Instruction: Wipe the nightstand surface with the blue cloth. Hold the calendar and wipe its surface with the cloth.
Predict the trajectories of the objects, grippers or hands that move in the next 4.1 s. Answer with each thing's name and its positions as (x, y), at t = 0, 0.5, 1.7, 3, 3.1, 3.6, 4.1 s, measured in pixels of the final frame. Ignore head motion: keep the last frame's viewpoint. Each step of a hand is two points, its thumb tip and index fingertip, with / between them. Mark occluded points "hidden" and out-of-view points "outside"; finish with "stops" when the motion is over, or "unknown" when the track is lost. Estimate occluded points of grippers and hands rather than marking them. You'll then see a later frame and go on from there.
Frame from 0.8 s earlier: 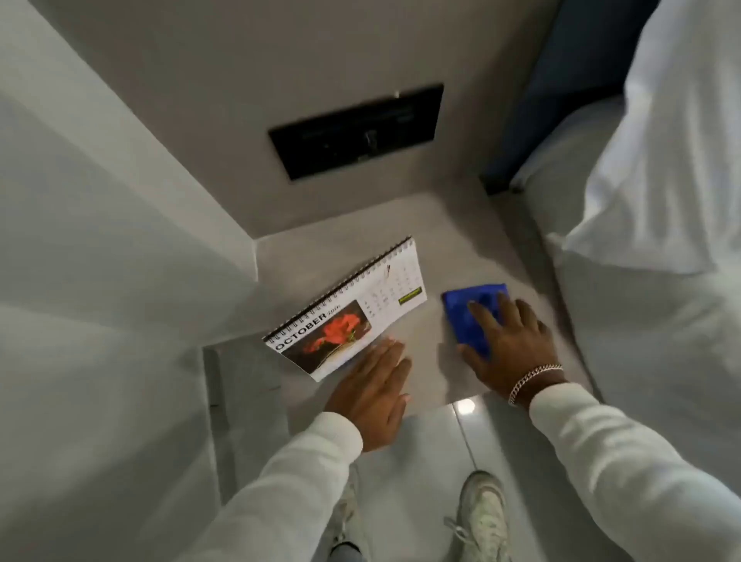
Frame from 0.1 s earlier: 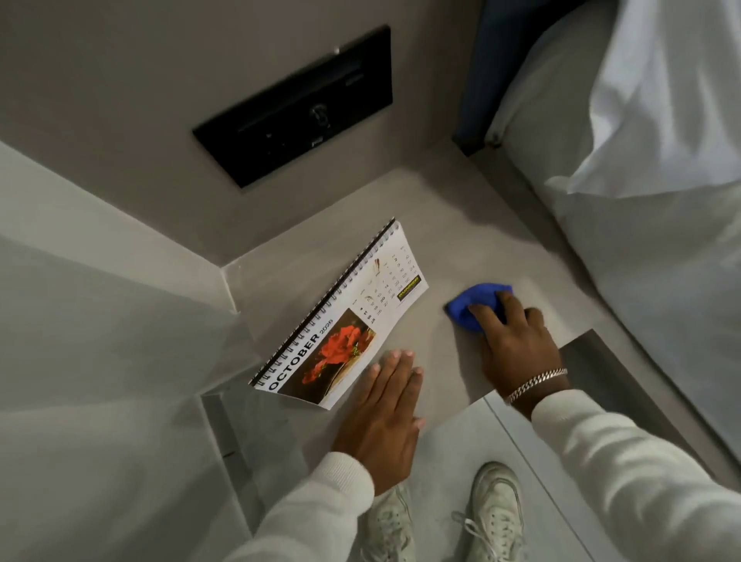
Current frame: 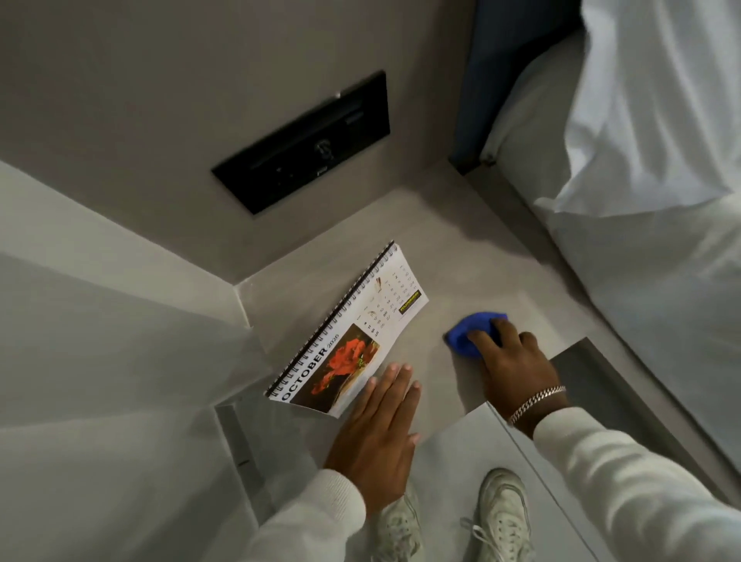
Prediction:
blue cloth: (476, 334) (445, 343) (436, 304) (461, 281) (462, 283) (452, 295) (454, 282)
left hand: (416, 435)/(415, 387) (377, 339)/(368, 269) (383, 338)/(374, 268) (382, 341)/(381, 270) (383, 339)/(377, 269) stops
right hand: (492, 374)/(481, 345) (420, 370)/(423, 330) (378, 337)/(400, 309) (379, 311)/(406, 286) (387, 308)/(414, 285) (382, 319)/(414, 293) (382, 305)/(411, 277)

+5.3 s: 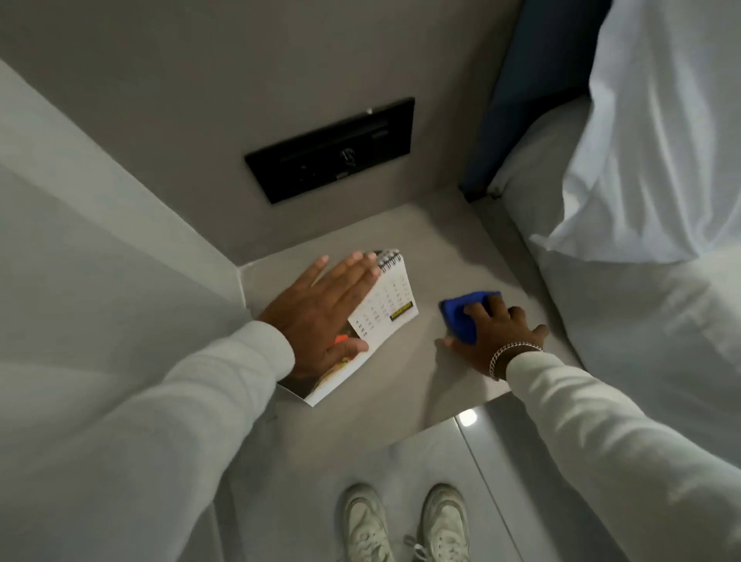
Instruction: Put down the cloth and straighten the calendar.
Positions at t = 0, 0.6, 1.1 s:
blue cloth: (468, 315) (415, 302) (415, 302)
spiral desk calendar: (351, 327) (341, 334) (313, 259)
left hand: (367, 340)/(368, 268) (225, 358)/(274, 368) (192, 249)/(232, 261)
right hand: (447, 341)/(468, 311) (403, 291)/(395, 260) (383, 233)/(367, 211)

